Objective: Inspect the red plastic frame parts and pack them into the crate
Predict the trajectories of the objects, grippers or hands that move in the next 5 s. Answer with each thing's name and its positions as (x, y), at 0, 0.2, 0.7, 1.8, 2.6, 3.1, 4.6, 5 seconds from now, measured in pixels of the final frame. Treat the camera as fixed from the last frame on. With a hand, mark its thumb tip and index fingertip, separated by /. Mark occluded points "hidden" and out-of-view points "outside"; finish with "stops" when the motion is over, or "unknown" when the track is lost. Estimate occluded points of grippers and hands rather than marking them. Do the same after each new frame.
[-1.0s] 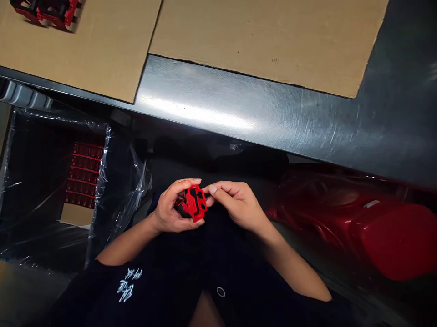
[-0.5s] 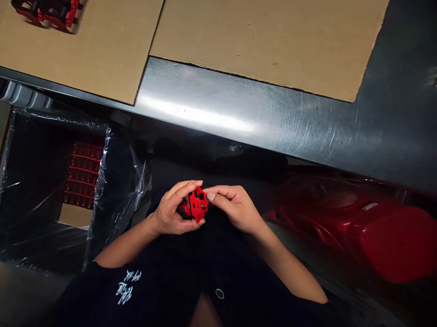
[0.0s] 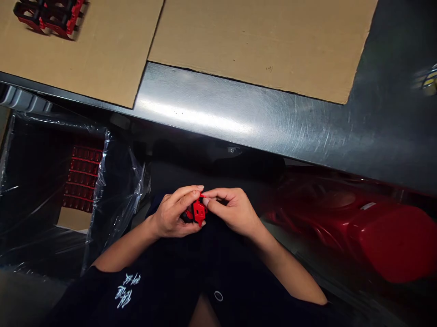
red and black plastic frame part: (197, 211) (199, 213) (198, 214) (193, 208) (192, 205) (191, 201) stops
left hand: (205, 223)/(201, 190) (205, 220)/(203, 192) (205, 222)/(203, 194) (204, 231)/(194, 186) (202, 227)/(192, 184) (201, 223)/(191, 179) (199, 221)/(187, 177) (200, 219)/(188, 176)
right hand: (203, 199)/(195, 199) (202, 199)/(197, 203) (205, 201)/(197, 206) (205, 203)/(192, 203) (207, 197)/(200, 216) (202, 201)/(195, 216) (198, 204)/(191, 213) (198, 204)/(191, 207)

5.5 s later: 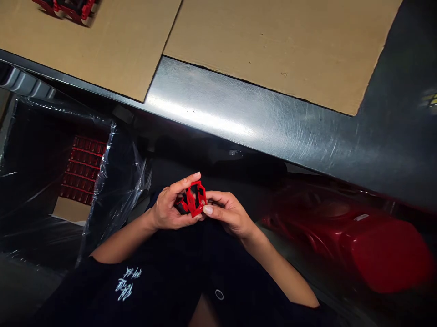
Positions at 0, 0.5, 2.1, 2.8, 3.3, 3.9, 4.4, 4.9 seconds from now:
red and black plastic frame part: (194, 199) (194, 198) (181, 195) (63, 214) (103, 204) (181, 183) (191, 193) (201, 187)
left hand: (201, 218)/(190, 181) (202, 221)/(192, 176) (181, 199)/(180, 192) (54, 201)/(54, 202) unknown
right hand: (203, 208)/(194, 203) (202, 206)/(193, 209) (194, 197)/(187, 187) (185, 186)/(193, 176) (169, 183)/(167, 180) (175, 199)/(177, 191) (183, 214)/(189, 210) (195, 201)/(197, 203)

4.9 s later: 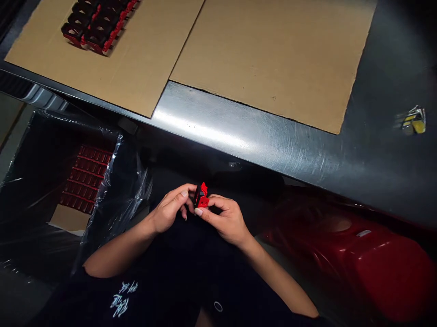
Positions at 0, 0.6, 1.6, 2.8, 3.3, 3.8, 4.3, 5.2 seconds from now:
red and black plastic frame part: (201, 196) (204, 199) (203, 205) (206, 210) (205, 214) (206, 215) (199, 207) (192, 209)
left hand: (189, 189)/(202, 192) (202, 205)/(204, 190) (204, 220)/(202, 186) (201, 215)/(193, 205) (209, 227)/(195, 182) (201, 225)/(211, 189) (197, 226)/(202, 193) (201, 226)/(190, 191)
right hand: (195, 209)/(197, 212) (200, 214)/(203, 213) (206, 201)/(202, 196) (207, 217)/(206, 203) (212, 202)/(199, 203) (206, 194)/(209, 209) (204, 212)/(196, 212) (202, 210)/(194, 206)

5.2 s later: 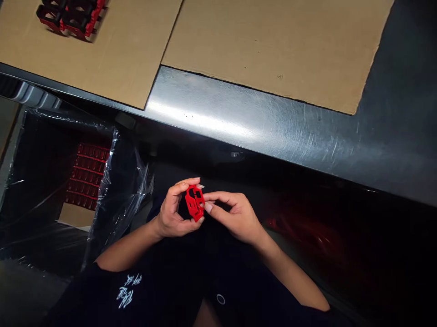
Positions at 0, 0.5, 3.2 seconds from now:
red and black plastic frame part: (195, 203) (195, 199) outside
left hand: (204, 220)/(190, 185) (205, 222)/(189, 181) (119, 175)/(116, 182)
right hand: (204, 205)/(195, 200) (204, 204)/(200, 201) (175, 200)/(177, 195)

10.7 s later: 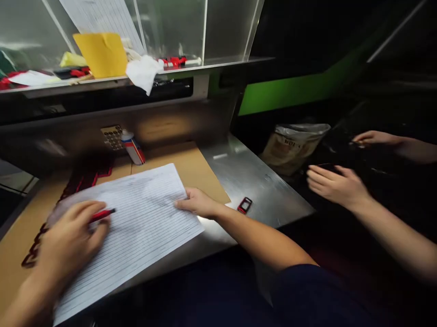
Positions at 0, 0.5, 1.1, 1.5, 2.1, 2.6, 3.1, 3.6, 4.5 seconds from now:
white printed paper form: (130, 227) (180, 219) (184, 230) (195, 214) (197, 212) (196, 210) (194, 210) (194, 211) (186, 208)
red and black pen: (96, 217) (162, 213) (154, 197) (157, 194) (161, 195) (164, 192) (174, 190) (185, 193) (182, 188)
left hand: (121, 218)/(133, 205) (166, 222)/(165, 212) (158, 199)/(160, 196) (159, 201)/(159, 190) (161, 201)/(163, 197) (166, 202)/(165, 192) (166, 205)/(165, 188) (175, 211)/(169, 199) (176, 211)/(169, 199)
right hand: (173, 204)/(168, 200) (195, 228)/(194, 207) (160, 261)/(157, 226) (176, 233)/(167, 218) (174, 239)/(167, 223) (160, 195)/(163, 197) (171, 189)/(172, 190) (175, 191)/(177, 194) (181, 191)/(175, 190)

